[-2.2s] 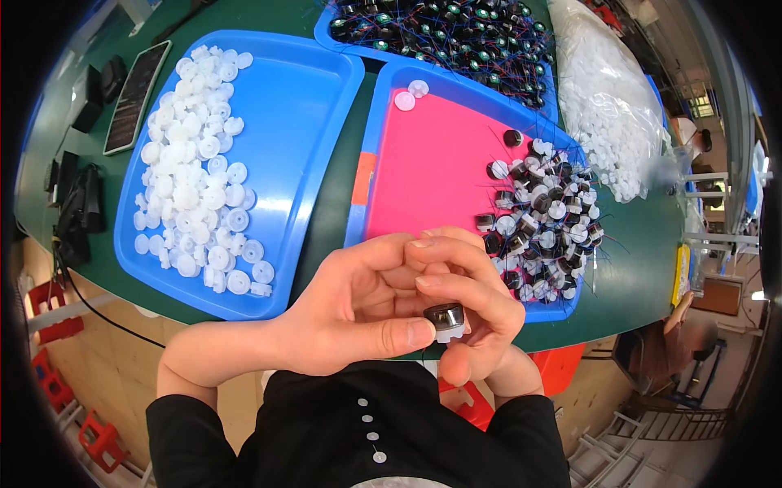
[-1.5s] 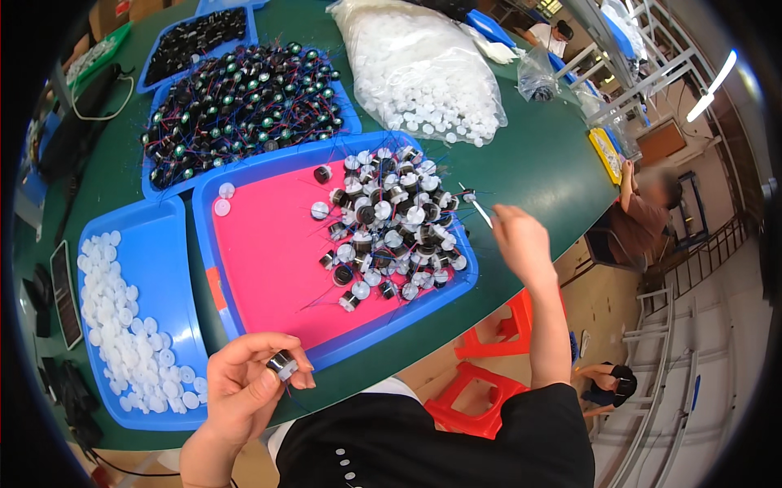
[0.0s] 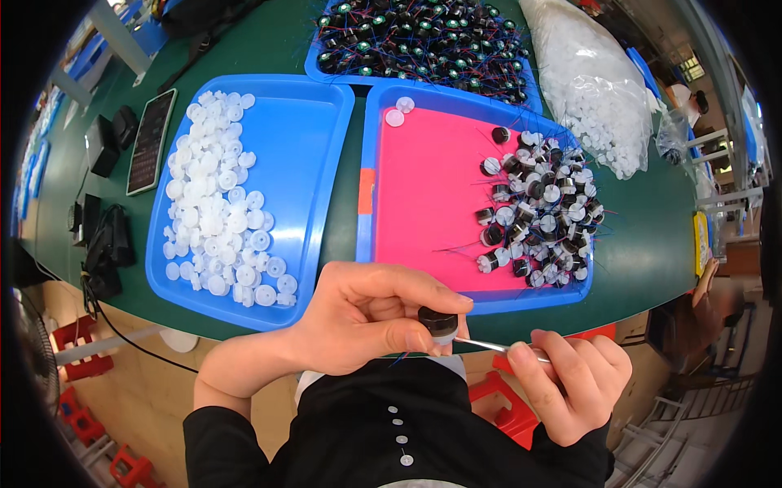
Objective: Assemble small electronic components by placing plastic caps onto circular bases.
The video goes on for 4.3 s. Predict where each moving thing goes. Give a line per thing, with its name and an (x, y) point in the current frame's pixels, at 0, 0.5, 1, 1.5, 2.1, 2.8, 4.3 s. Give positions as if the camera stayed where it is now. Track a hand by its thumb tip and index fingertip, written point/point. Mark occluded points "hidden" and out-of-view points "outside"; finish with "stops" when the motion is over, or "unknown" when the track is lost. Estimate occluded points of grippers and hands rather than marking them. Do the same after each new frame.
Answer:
black round component with white cap: (439, 323) (438, 315) (441, 314) (437, 316) (422, 279) (419, 279) (406, 263)
metal tweezers: (501, 349) (497, 346) (499, 350) (495, 349) (470, 315) (499, 320) (440, 287)
left hand: (427, 346)/(460, 300) (423, 332)/(460, 288) (424, 327)/(460, 293) (425, 331)/(461, 292) (403, 284)/(438, 244) (408, 273)/(429, 233) (390, 273)/(416, 227)
right hand: (540, 347)/(514, 338) (527, 355)/(508, 341) (510, 372)/(510, 342) (498, 369)/(504, 340) (488, 332)/(472, 308) (529, 324)/(516, 301) (475, 325)/(465, 273)

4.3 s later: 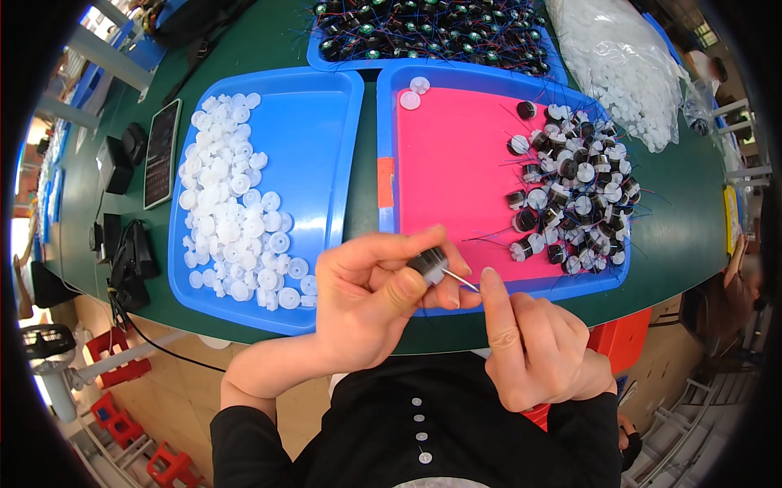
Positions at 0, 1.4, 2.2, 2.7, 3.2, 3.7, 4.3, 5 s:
black round component with white cap: (429, 265) (478, 340) (653, 245) hidden hidden hidden hidden hidden
metal tweezers: (469, 285) (643, 228) stops
black round base with wires: hidden hidden hidden hidden hidden hidden (511, 84) (482, 235)
left hand: (412, 277)/(438, 224) (474, 361)/(487, 254) (420, 326)/(429, 271) (405, 125)/(397, 106) (350, 16)/(360, 5) (381, 7)/(384, 7) (482, 29)/(476, 32) (441, 259)/(448, 236)
right hand: (507, 323)/(496, 271) (537, 394)/(556, 285) (665, 238)/(645, 228) (598, 191)/(602, 166) (618, 184)/(642, 145) (608, 223)/(618, 209) (555, 218)/(588, 152) (471, 242)/(464, 217)

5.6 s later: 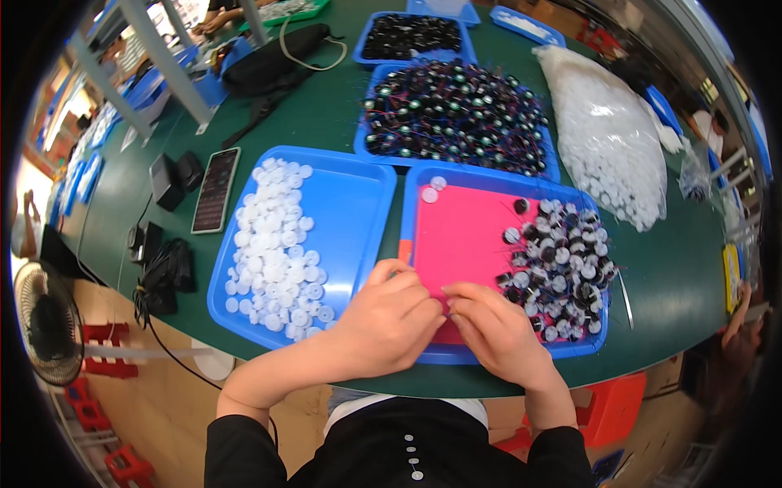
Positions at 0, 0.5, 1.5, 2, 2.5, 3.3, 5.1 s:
black round base with wires: (492, 296) (508, 291) (515, 326) (517, 332) (520, 335) hidden hidden
white plastic cap: (429, 195) (433, 218) (446, 300) (443, 293) (450, 299) (450, 301) (453, 306)
left hand: (435, 322)/(429, 313) (432, 198)/(426, 189) (434, 301)/(443, 282) (431, 299)/(453, 278) (437, 288)/(458, 293) (445, 298)/(455, 294) (444, 296)/(453, 303)
right hand: (461, 312)/(461, 300) (492, 292)/(489, 293) (489, 326)/(493, 325) (484, 324)/(490, 325) (484, 324)/(493, 324) (481, 327)/(487, 327) (481, 324)/(480, 320)

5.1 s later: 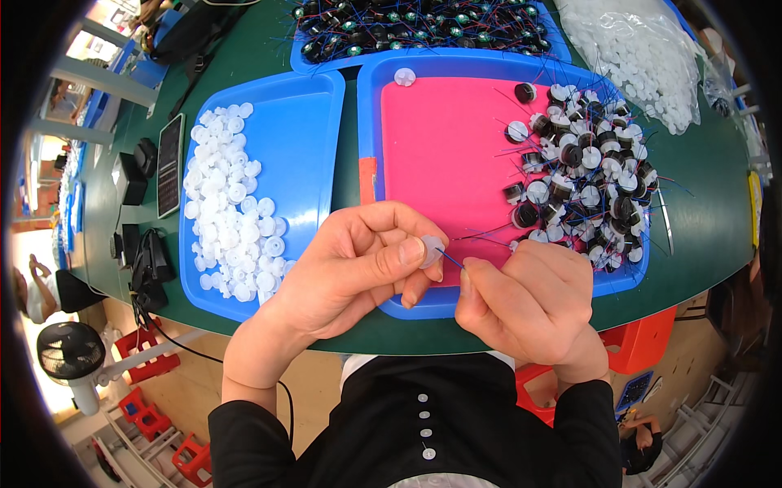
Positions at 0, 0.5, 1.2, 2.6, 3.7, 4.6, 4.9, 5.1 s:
black round base with wires: hidden hidden (493, 270) (490, 268) hidden (447, 284) (433, 272) (435, 273)
white plastic cap: (430, 251) (430, 249) (423, 248) (425, 262) hidden (466, 289) (449, 276) (449, 282)
left hand: (414, 238)/(436, 241) (420, 244)/(433, 240) (412, 269)/(416, 225) (415, 288)/(418, 235) (425, 256)/(427, 240) (448, 298)/(463, 252) (415, 271)/(443, 240) (425, 282)/(452, 241)
right hand: (481, 267)/(477, 266) (476, 269)/(474, 265) (464, 263)/(468, 248) (454, 280)/(464, 234) (450, 246)/(454, 241) (478, 272)/(485, 266) (460, 258)/(473, 253) (453, 274)/(466, 281)

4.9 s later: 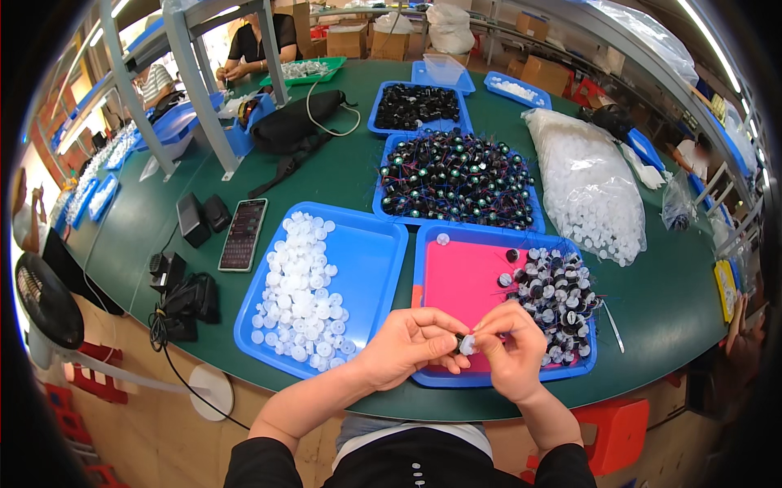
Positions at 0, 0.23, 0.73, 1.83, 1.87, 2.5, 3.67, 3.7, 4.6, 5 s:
black round base with wires: (459, 343) (462, 342) (464, 348) (467, 363) (467, 363) (465, 366) (526, 342) (526, 343) (474, 367) (478, 369)
white plastic cap: (468, 345) (468, 347) (470, 354) (473, 369) (474, 369) (469, 374) (531, 348) (531, 349) (475, 374) (479, 374)
left hand: (452, 340)/(465, 328) (456, 346)/(469, 329) (461, 352)/(472, 337) (462, 375)/(474, 346) (461, 377)/(474, 348) (463, 380)/(478, 350) (463, 364)/(462, 325) (463, 365)/(462, 326) (465, 371)/(472, 325) (464, 369)/(470, 331)
right hand: (475, 335)/(482, 332) (471, 342)/(480, 342) (472, 352)/(475, 338) (469, 365)/(486, 357) (469, 368)/(487, 359) (468, 376)/(482, 365) (543, 353)/(520, 330) (544, 353)/(522, 331) (458, 385)/(463, 352) (455, 389)/(461, 357)

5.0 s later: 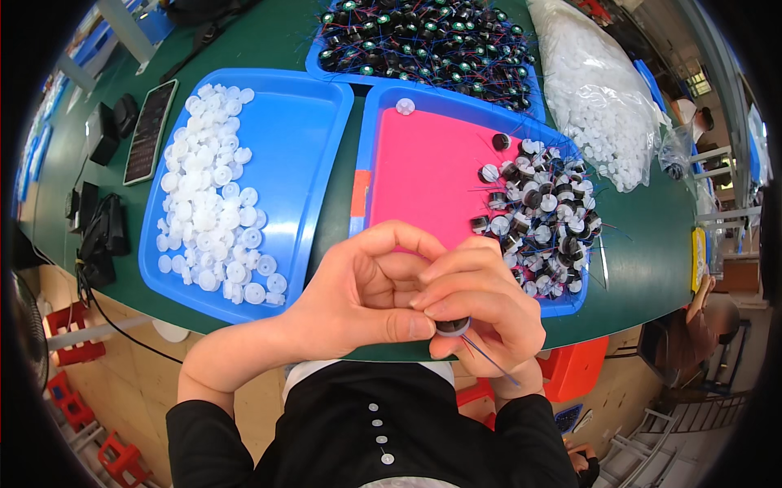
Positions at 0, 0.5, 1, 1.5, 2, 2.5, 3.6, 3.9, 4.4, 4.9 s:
black round base with wires: (452, 325) (433, 331) (436, 326) (434, 319) (437, 317) (430, 293) (443, 319) (581, 297) (602, 273) hidden
white plastic cap: (453, 333) (434, 338) (438, 334) (438, 328) (437, 317) (436, 307) (447, 332) (583, 310) hidden hidden
left hand: (430, 324)/(441, 254) (430, 316)/(441, 253) (427, 327)/(444, 248) (414, 328)/(434, 262) (422, 321)/(436, 265) (413, 311)/(430, 265) (426, 332)/(420, 247) (413, 294)/(417, 266) (393, 84)/(389, 81) (457, 91)/(440, 75)
right hand: (414, 349)/(426, 305) (412, 339)/(428, 304) (413, 358)/(425, 305) (413, 355)/(420, 302) (412, 333)/(425, 302) (435, 322)/(423, 275) (430, 369)/(414, 298) (598, 331)/(558, 278) (593, 267)/(581, 269) (533, 237)/(561, 194)

